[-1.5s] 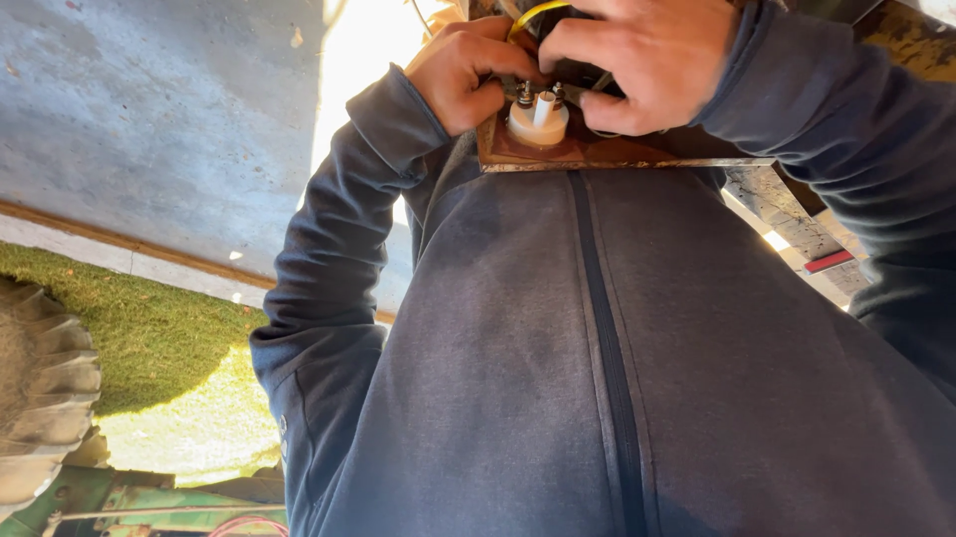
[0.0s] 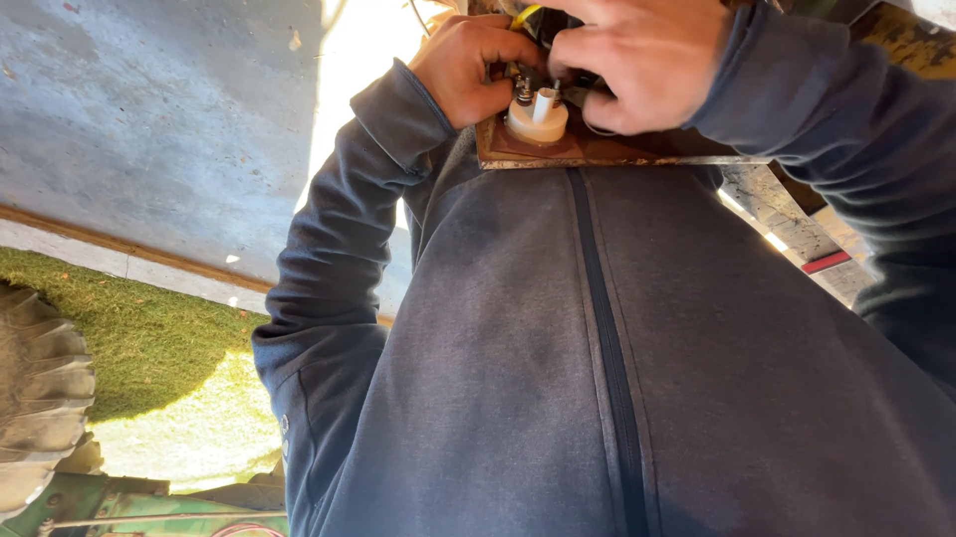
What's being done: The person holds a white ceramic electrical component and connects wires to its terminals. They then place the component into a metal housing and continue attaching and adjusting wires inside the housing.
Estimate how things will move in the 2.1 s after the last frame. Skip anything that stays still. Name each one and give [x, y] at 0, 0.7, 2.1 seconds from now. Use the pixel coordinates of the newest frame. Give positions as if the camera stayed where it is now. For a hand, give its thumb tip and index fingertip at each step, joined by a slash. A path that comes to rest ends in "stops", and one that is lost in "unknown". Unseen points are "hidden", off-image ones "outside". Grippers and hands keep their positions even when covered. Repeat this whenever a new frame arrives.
right hand: [585, 98]/[566, 63] [578, 94]/[571, 64] [550, 95]/[577, 69]

